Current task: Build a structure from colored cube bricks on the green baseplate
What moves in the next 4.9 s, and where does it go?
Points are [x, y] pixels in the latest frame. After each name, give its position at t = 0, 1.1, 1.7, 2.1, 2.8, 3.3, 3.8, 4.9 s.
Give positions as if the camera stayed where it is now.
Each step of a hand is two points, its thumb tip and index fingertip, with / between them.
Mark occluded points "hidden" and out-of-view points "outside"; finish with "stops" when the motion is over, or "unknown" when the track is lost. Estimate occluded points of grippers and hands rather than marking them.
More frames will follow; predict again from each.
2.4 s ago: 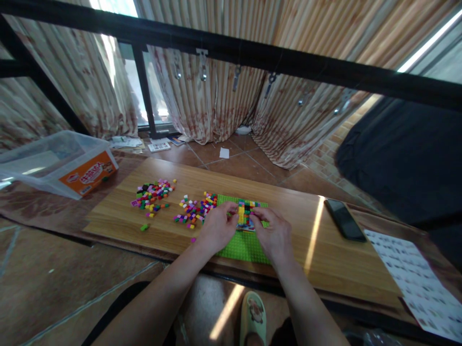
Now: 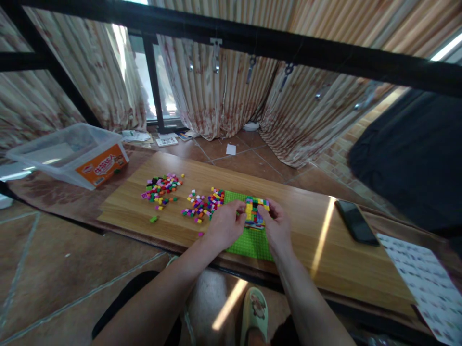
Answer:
small pink-purple brick: hidden hidden hidden [270, 209] [274, 206] [266, 208] [260, 210] [260, 212]
left hand: [244, 216]/[248, 209] [205, 210]/[206, 213] [251, 217]/[256, 212] [259, 214]/[258, 208] [247, 206]/[250, 205] [246, 207]/[250, 205] [243, 205]/[248, 205] [249, 210]/[252, 206]
right hand: [260, 207]/[262, 199] [275, 202]/[275, 201] [255, 215]/[252, 210] [273, 212]/[271, 208] [273, 208]/[269, 206] [269, 211]/[265, 211] [262, 210]/[260, 211] [269, 217]/[267, 206]

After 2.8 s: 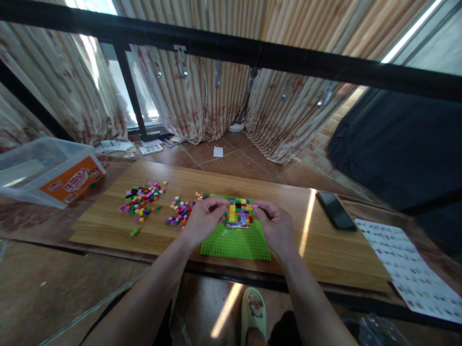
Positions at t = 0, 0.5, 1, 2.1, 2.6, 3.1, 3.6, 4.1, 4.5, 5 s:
small yellow brick: hidden hidden hidden hidden [240, 218] [249, 214] [256, 209] [258, 211] [256, 210] [250, 211]
small pink-purple brick: [255, 206] [248, 208] [243, 211] stops
left hand: [229, 208]/[232, 207] [228, 209]/[232, 207] [225, 208]/[230, 206] [231, 212]/[234, 207] [241, 220]/[247, 207] [242, 221]/[247, 211] [242, 214]/[243, 209] [235, 213]/[238, 207] stops
right hand: [254, 207]/[251, 205] [251, 210]/[248, 211] [245, 210]/[243, 211] [252, 217]/[249, 206] [242, 222]/[236, 215] [243, 223]/[237, 218] [258, 214]/[256, 212] [259, 212]/[257, 213] [257, 212]/[254, 209] [252, 213]/[249, 212]

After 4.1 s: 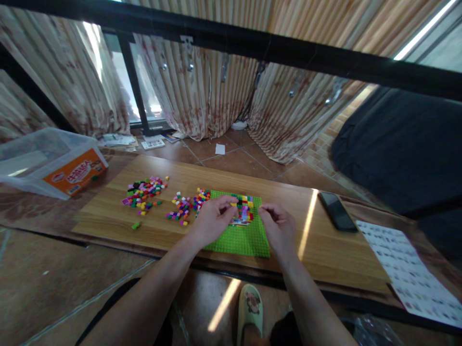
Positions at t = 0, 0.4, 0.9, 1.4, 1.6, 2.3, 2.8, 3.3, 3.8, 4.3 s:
small yellow brick: [260, 209] [258, 207] [252, 209] [250, 209] [250, 209] hidden hidden hidden hidden hidden
left hand: [237, 210]/[240, 204] [237, 209]/[240, 204] [236, 209]/[239, 204] [235, 209]/[238, 203] [234, 210]/[238, 204] [233, 209]/[237, 202] [231, 208]/[235, 203] [195, 211]/[201, 214] [191, 221]/[198, 226] [218, 211]/[220, 212]
right hand: [261, 209]/[259, 211] [259, 209]/[255, 206] [254, 210]/[251, 209] [249, 209]/[249, 207] [249, 209]/[251, 205] [250, 205]/[250, 200] [249, 206]/[250, 201] [262, 203]/[259, 203] [257, 204]/[255, 204] [246, 212]/[242, 208]

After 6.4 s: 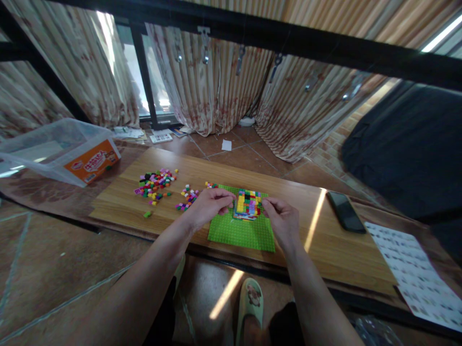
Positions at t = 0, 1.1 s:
left hand: [234, 200]/[236, 201] [222, 200]/[225, 202]

